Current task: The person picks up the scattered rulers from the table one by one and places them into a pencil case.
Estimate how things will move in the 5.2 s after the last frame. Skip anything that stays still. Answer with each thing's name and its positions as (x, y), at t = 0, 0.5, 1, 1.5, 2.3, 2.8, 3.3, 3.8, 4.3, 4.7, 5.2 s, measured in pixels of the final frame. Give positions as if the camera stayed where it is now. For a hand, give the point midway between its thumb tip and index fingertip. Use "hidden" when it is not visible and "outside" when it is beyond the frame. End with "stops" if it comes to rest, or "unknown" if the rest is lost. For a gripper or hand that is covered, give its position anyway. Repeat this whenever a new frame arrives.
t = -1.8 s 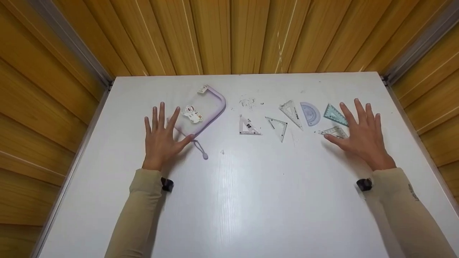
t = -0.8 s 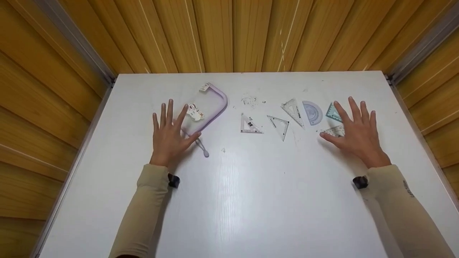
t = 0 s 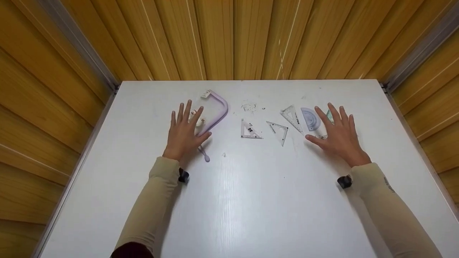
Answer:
left hand: (210, 122) (212, 123) (211, 125) (210, 125) (209, 120) (208, 118) (206, 116) (204, 115) (203, 113) stops

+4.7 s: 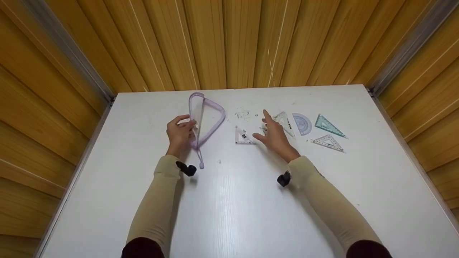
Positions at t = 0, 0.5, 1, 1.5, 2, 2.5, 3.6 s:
clear pinkish triangle ruler with dark print: (243, 138) (243, 138) (247, 135) (250, 134) (257, 129) (265, 121) (259, 104)
right hand: (262, 125) (252, 132) (254, 134) (259, 134) (265, 131) (274, 122) (265, 105)

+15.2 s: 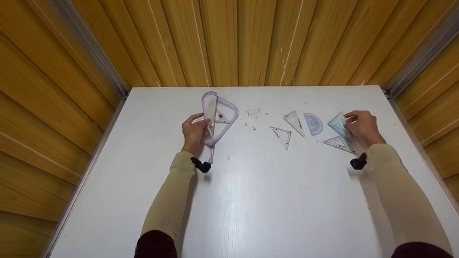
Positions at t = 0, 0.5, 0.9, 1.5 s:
teal triangle ruler: (340, 126) (342, 124) (344, 120) (343, 108)
right hand: (349, 123) (350, 120) (353, 116) (351, 103)

